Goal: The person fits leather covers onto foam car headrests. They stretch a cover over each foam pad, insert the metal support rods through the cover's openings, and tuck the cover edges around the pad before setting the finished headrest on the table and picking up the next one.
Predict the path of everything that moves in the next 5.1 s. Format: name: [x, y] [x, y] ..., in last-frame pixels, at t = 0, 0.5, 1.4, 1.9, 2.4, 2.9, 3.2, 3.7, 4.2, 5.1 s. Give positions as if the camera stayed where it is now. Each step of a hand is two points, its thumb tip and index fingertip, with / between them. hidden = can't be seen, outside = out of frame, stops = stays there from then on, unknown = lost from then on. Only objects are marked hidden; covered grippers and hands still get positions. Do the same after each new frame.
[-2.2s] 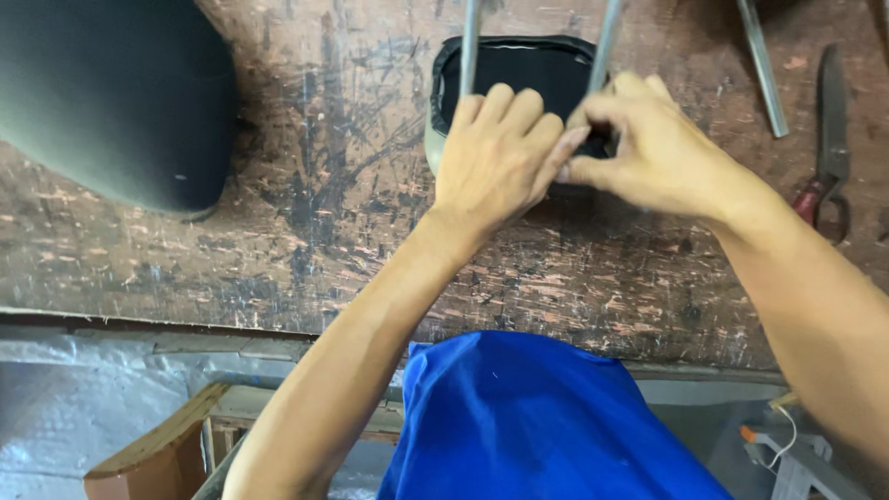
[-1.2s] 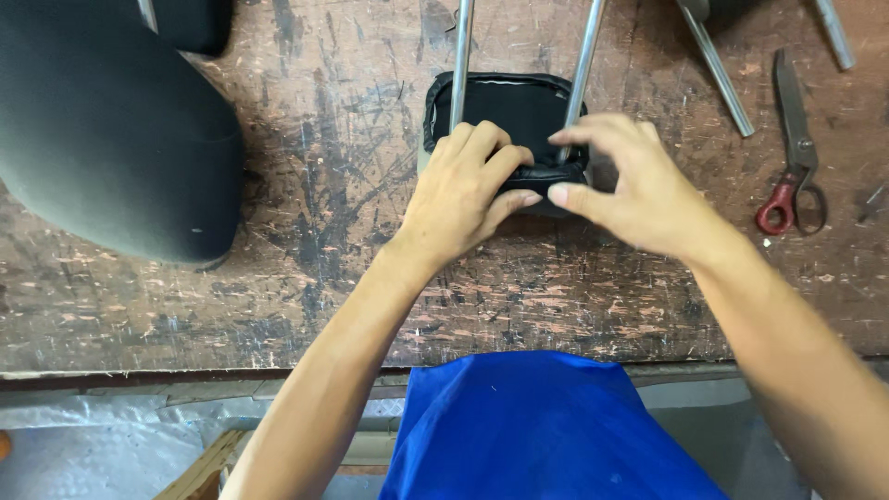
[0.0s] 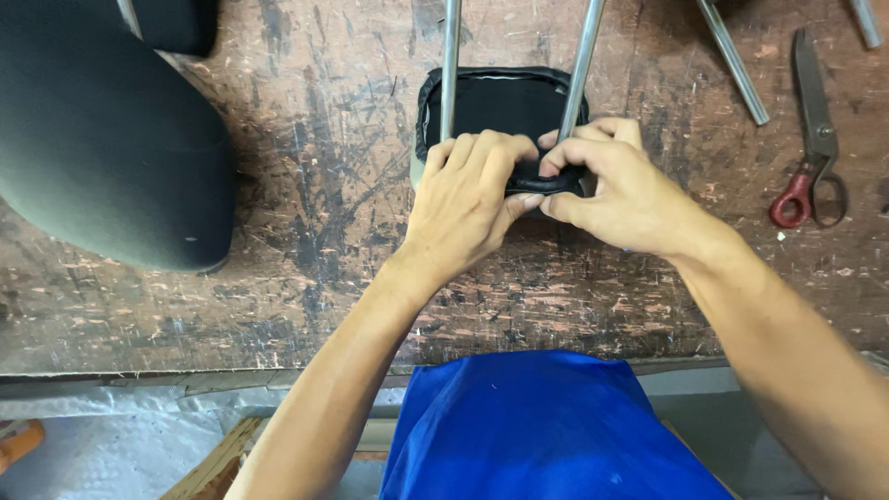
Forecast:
small headrest in black and grey leather: [500, 136] [502, 134] [501, 136] [502, 135] [502, 135] [501, 132] [516, 133] [510, 72] [523, 162] [669, 169]
left hand: [537, 202]/[532, 154] [536, 195]/[535, 148] [538, 196]/[524, 160] [542, 186]/[529, 148] [540, 180]/[515, 149] [562, 173]/[519, 163] [505, 156]/[465, 105] [359, 87]/[377, 38] [369, 113]/[407, 51] [517, 109]/[554, 96]
right hand: [548, 213]/[548, 178] [548, 202]/[558, 166] [532, 219]/[548, 179] [537, 205]/[555, 159] [537, 198]/[549, 153] [533, 206]/[551, 162] [574, 181]/[624, 96] [694, 31]/outside [638, 59]/[596, 13] [779, 188]/[696, 162]

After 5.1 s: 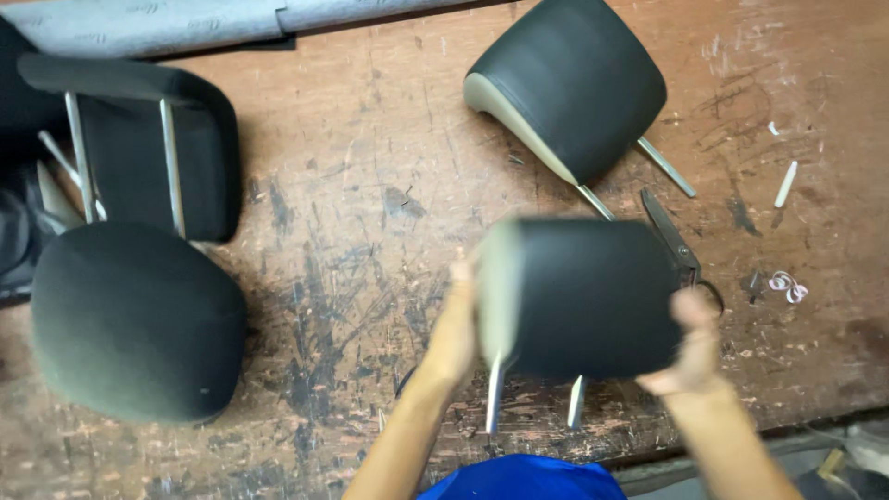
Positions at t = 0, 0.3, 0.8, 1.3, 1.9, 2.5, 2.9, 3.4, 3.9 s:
large black foam headrest: [139, 322] [139, 322] [144, 317] [179, 308] [179, 308] [210, 299] [284, 303] [456, 308] [420, 328]
black and grey leather cover: [25, 229] [25, 229] [25, 229] [25, 229] [25, 229] [25, 229] [43, 273] [149, 370] [347, 294]
left hand: [461, 266]/[489, 251] [393, 304]/[366, 270] [96, 374]/[81, 390] [303, 360]/[316, 349] [135, 429]/[154, 423] outside [31, 323]/[18, 313] [22, 493]/[52, 416] [335, 422]/[354, 368]
right hand: [665, 299]/[608, 284] [742, 179]/[708, 172] [642, 183]/[636, 190] [578, 186]/[563, 182] [470, 252]/[460, 247] [307, 327]/[337, 278] [369, 311]/[375, 289] [538, 245]/[548, 225] [412, 398]/[401, 394]

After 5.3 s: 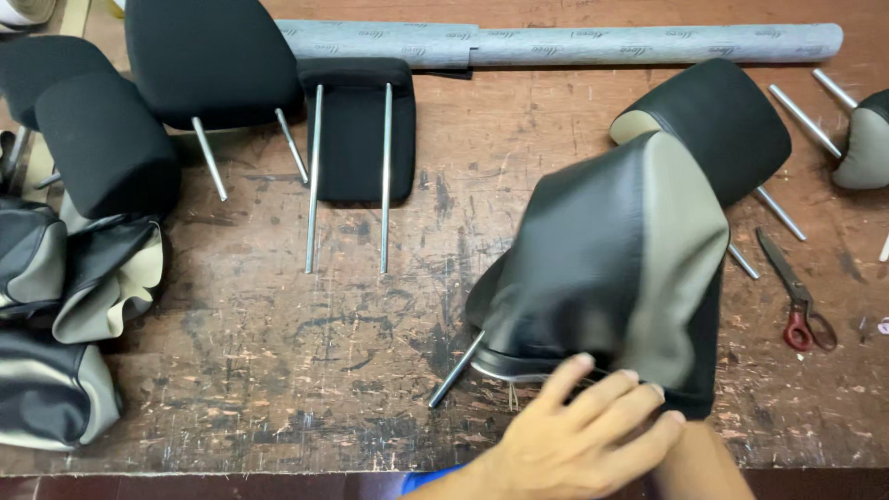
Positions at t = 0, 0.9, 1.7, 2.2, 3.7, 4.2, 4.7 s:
large black foam headrest: [489, 299] [489, 299] [569, 309] [675, 327] [641, 291] [641, 274] [638, 300]
black and grey leather cover: [611, 271] [624, 202] [451, 240] [489, 263] [453, 179] [472, 203] [471, 249]
left hand: [630, 448]/[658, 421] [617, 268]/[565, 234] [501, 160]/[453, 170] [535, 207]/[496, 204] [325, 59]/[406, 72] [354, 71]/[442, 65] [551, 206]/[511, 183]
right hand: [620, 283]/[605, 247] [622, 139]/[596, 110] [478, 353]/[473, 342] [692, 428]/[729, 408] [722, 337]/[690, 370] [699, 321]/[694, 345] [713, 349]/[713, 381]

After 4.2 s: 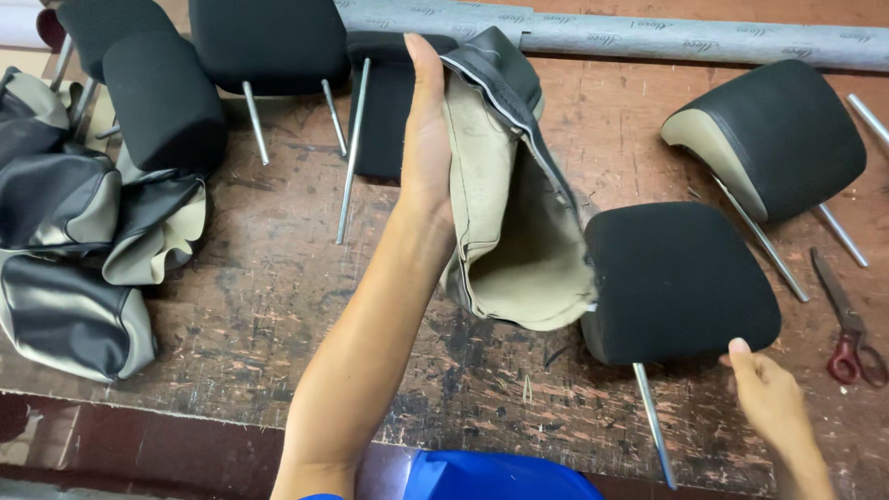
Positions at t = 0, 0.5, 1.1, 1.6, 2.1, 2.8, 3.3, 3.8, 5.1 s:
large black foam headrest: [678, 283] [672, 311] [601, 392] [608, 395] [616, 388] [606, 346] [615, 314] [539, 367] [556, 346]
black and grey leather cover: [511, 187] [504, 237] [547, 222] [554, 240] [555, 236] [515, 232] [512, 213] [619, 162] [529, 197]
left hand: [407, 40]/[498, 40] [593, 200]/[553, 173] [605, 263]/[591, 232] [527, 322]/[521, 309] [522, 320]/[519, 305] [557, 355]/[529, 308] [552, 292]/[526, 271] [602, 239]/[598, 201] [565, 276]/[533, 241]
right hand: [736, 339]/[727, 364] [748, 371]/[743, 404] [702, 416]/[682, 435] [699, 433]/[705, 470] [711, 413]/[725, 456] [683, 382]/[686, 426] [682, 364]/[661, 395] [625, 359]/[611, 395] [618, 385]/[616, 431]

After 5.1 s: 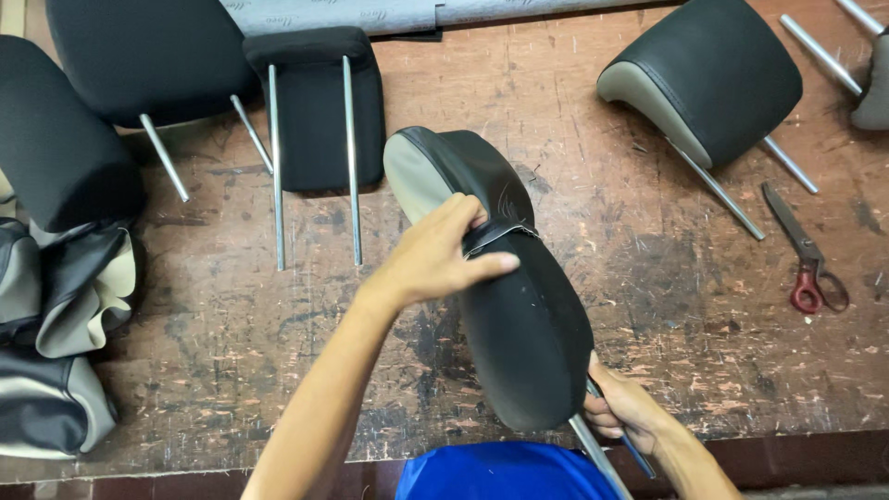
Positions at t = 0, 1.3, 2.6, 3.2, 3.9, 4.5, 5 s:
large black foam headrest: [525, 326] [523, 317] [479, 333] [531, 331] [541, 384] [520, 375] [448, 355]
black and grey leather cover: [458, 187] [566, 122] [696, 311] [628, 162] [585, 233] [595, 259] [531, 225]
left hand: [510, 264]/[473, 232] [493, 331]/[456, 237] [523, 397]/[455, 270] [433, 301]/[446, 265] [527, 403]/[491, 327] [553, 393]/[498, 295] [426, 371]/[406, 269]
right hand: [593, 352]/[597, 398] [593, 279]/[578, 276] [785, 277]/[771, 229] [676, 316]/[647, 272] [597, 348]/[622, 327] [558, 378]/[588, 372] [588, 310]/[574, 298]

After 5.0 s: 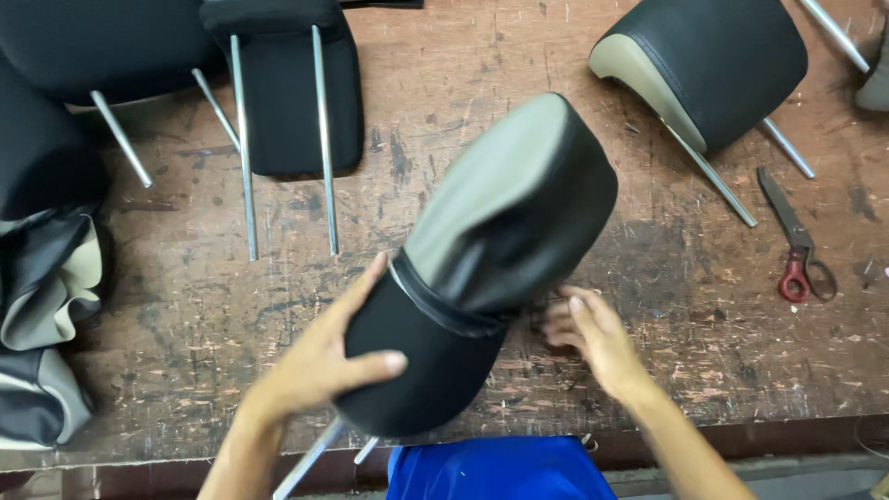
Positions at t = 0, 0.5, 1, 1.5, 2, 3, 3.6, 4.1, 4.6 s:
large black foam headrest: [424, 347] [429, 286] [541, 274] [467, 238] [443, 250] [480, 247] [599, 359] [572, 372] [559, 379]
black and grey leather cover: [511, 211] [459, 130] [580, 134] [526, 99] [500, 89] [420, 60] [513, 191] [456, 233] [450, 255]
left hand: [399, 366]/[381, 257] [320, 272]/[344, 223] [483, 245]/[456, 212] [495, 266]/[434, 168] [472, 221]/[436, 143] [391, 225]/[360, 167] [488, 282]/[509, 271] [522, 373]/[475, 291] [521, 366]/[487, 349]
right hand: [572, 295]/[559, 282] [550, 267]/[557, 210] [592, 221]/[615, 183] [509, 183]/[493, 146] [480, 191]/[459, 163] [574, 155]/[550, 110] [573, 319]/[590, 226] [523, 370]/[519, 254] [513, 336]/[513, 251]

